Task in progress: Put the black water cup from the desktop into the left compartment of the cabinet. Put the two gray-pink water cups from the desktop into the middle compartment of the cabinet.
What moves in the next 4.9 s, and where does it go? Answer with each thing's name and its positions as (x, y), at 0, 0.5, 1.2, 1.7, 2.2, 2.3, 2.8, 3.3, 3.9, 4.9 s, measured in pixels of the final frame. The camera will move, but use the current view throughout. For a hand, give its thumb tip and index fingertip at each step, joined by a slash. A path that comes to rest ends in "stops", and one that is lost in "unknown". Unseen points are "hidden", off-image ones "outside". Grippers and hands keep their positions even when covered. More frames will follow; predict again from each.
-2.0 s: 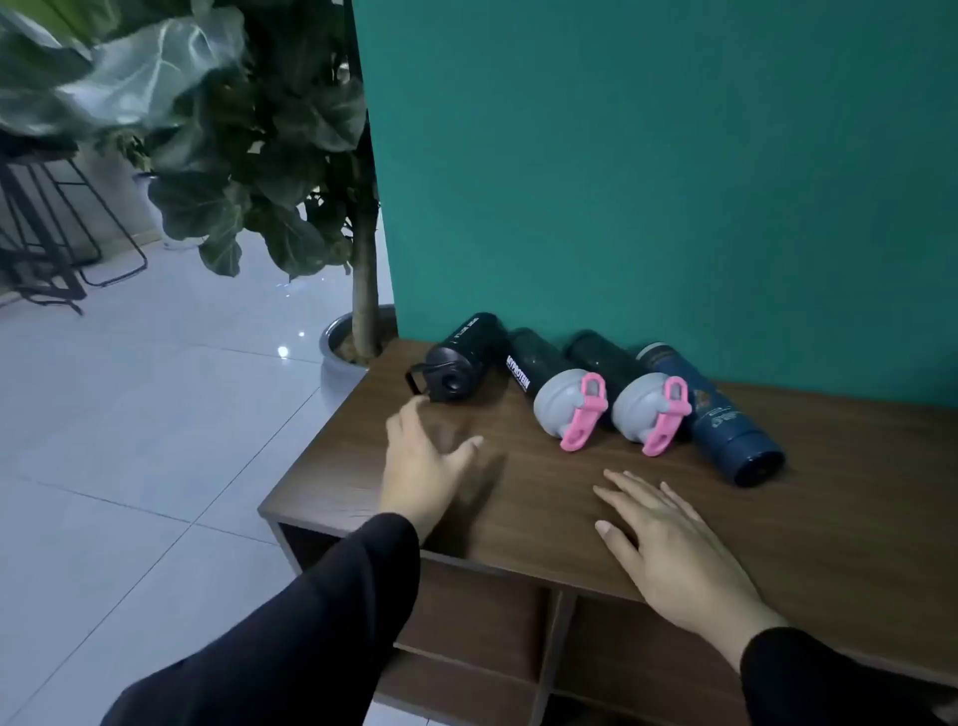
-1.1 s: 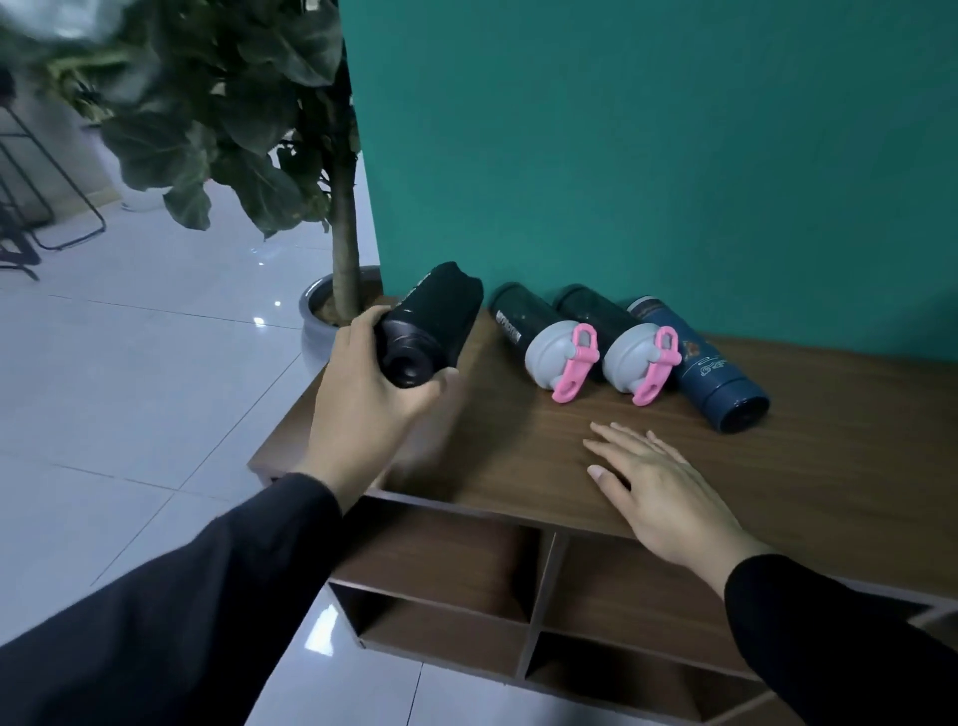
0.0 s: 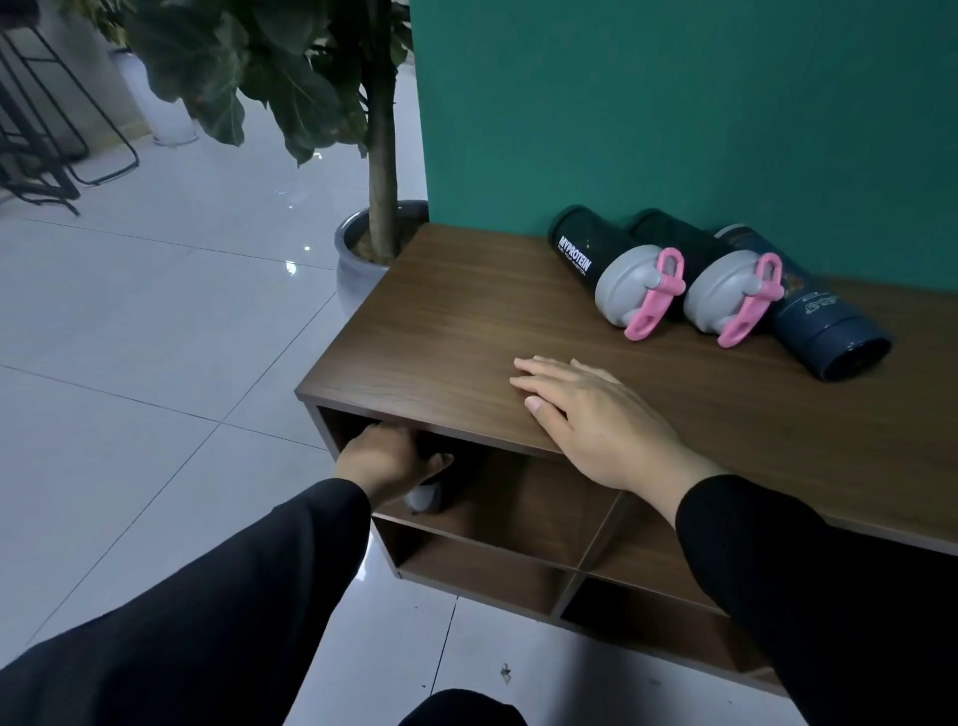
shaker cup with gray-pink lid: (614, 268) (614, 268) (614, 268) (614, 268) (600, 259) (595, 260) (570, 265) (531, 581) (524, 494) (524, 496)
left hand: (450, 455)/(427, 441) (440, 448)/(422, 436) (467, 503)/(439, 517) (473, 369)/(446, 391) (464, 365)/(458, 333) (462, 364)/(456, 332) (473, 372)/(447, 304) (544, 616)/(521, 531) (538, 534)/(500, 461) (471, 506)/(463, 483)
right hand: (534, 394)/(511, 375) (536, 393)/(512, 374) (531, 392)/(526, 385) (569, 350)/(582, 322) (584, 293)/(650, 255) (573, 300)/(640, 253) (560, 327)/(597, 238) (471, 709)/(528, 495) (494, 523)/(551, 465) (747, 375)/(751, 374)

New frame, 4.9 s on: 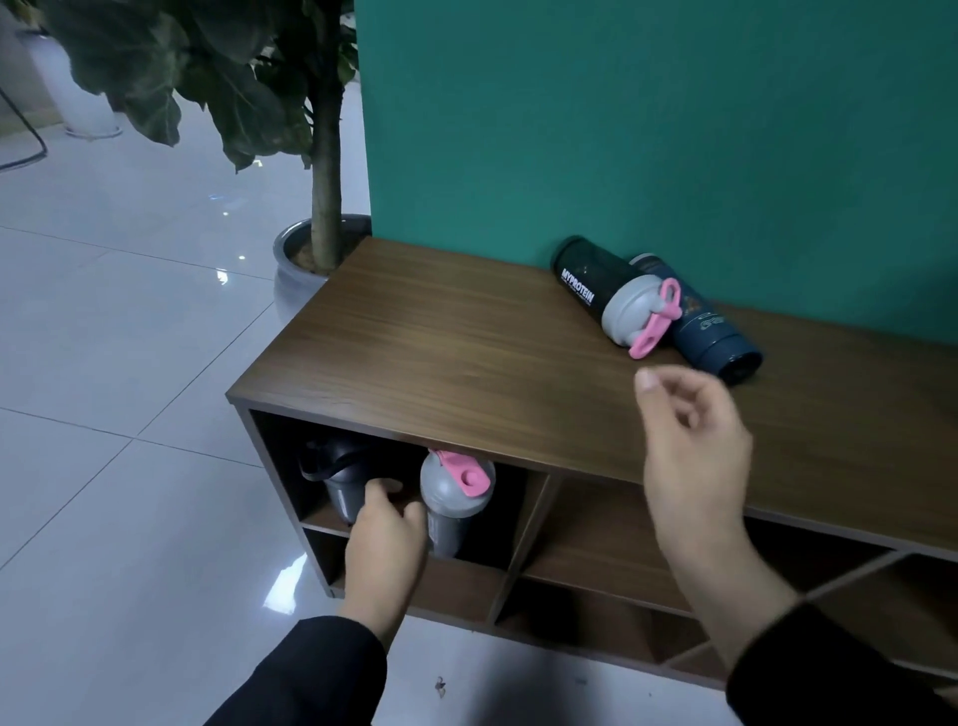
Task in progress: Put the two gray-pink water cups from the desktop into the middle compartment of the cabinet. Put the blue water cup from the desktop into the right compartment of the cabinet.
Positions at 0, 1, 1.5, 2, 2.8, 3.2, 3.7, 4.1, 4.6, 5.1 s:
shaker cup with gray-pink lid: (615, 295) (606, 294) (733, 425) (640, 585) (593, 521) (601, 524) stops
blue patterned thermos: (699, 320) (699, 320) (699, 320) (699, 320) (699, 320) (699, 320) (661, 318) (676, 310) (767, 698) (746, 627)
left hand: (406, 508)/(399, 486) (432, 479)/(430, 509) (479, 507)/(445, 570) (554, 571)/(536, 592) (527, 555)/(535, 560) (533, 534)/(535, 548) (543, 514)/(524, 554) (538, 509)/(530, 548) outside/(664, 592) (665, 695)/(628, 589)
right hand: (642, 376)/(647, 377) (592, 289)/(657, 295) (741, 518)/(850, 372) (629, 626)/(662, 550) (571, 526)/(611, 500) (621, 597)/(629, 562) (654, 357)/(724, 325) (674, 359)/(715, 335) outside/(820, 654) (723, 631)/(761, 587)

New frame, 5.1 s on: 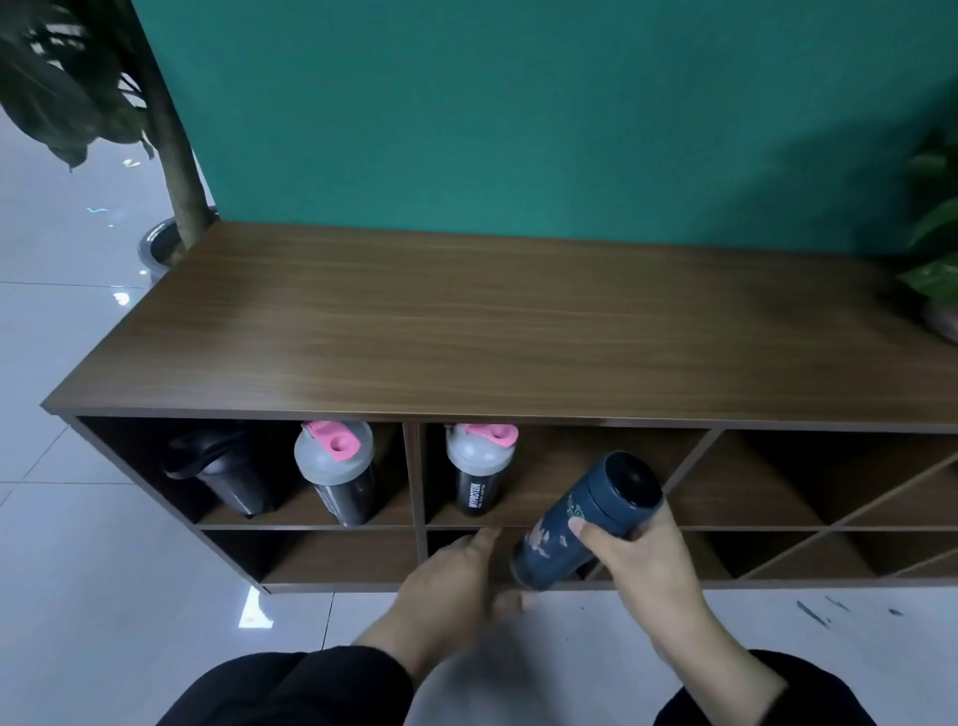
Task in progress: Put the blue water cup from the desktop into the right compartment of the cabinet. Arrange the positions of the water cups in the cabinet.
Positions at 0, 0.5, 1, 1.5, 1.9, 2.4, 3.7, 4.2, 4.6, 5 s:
blue patterned thermos: (587, 521) (602, 472) (591, 464) (593, 463) (583, 463) (594, 466) stops
left hand: (529, 595)/(502, 514) (519, 546)/(512, 510) (549, 526)/(538, 474) (592, 495)/(571, 451) (561, 499)/(552, 460) (564, 507)/(568, 464) (550, 529)/(552, 530) (487, 508)/(469, 466) (482, 496)/(461, 460) (489, 492)/(483, 461)
right hand: (569, 529)/(602, 485) (586, 476)/(614, 436) (578, 463)/(599, 431) (572, 482)/(607, 455) (583, 477)/(590, 450) (609, 480)/(598, 453) (577, 515)/(566, 517) (510, 496)/(497, 447) (506, 503)/(509, 465) (508, 505)/(512, 462)

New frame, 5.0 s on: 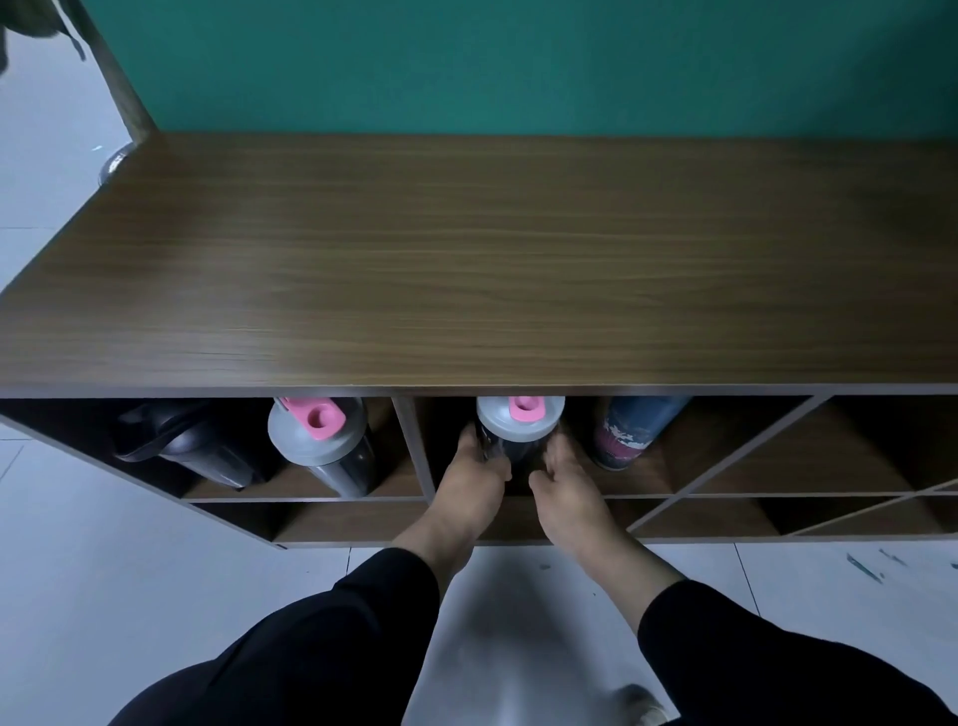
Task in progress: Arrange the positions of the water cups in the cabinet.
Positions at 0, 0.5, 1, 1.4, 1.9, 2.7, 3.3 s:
black shaker cup: (195, 445) (195, 445) (195, 445) (195, 445) (195, 445) (208, 436) (214, 436)
shaker cup with gray-pink lid: (325, 445) (325, 445) (328, 440) (356, 432) (361, 422) stops
left hand: (510, 468)/(501, 428) (369, 511)/(386, 508) (322, 491)/(322, 456) (345, 460)/(341, 438) (239, 483)/(248, 485) (187, 467)/(182, 437) (206, 463)/(202, 442)
right hand: (533, 480)/(537, 426) (418, 523)/(417, 549) (355, 485)/(372, 439) (370, 485)/(389, 436) (328, 530)/(335, 489) (251, 466)/(271, 419) (242, 472)/(252, 432)

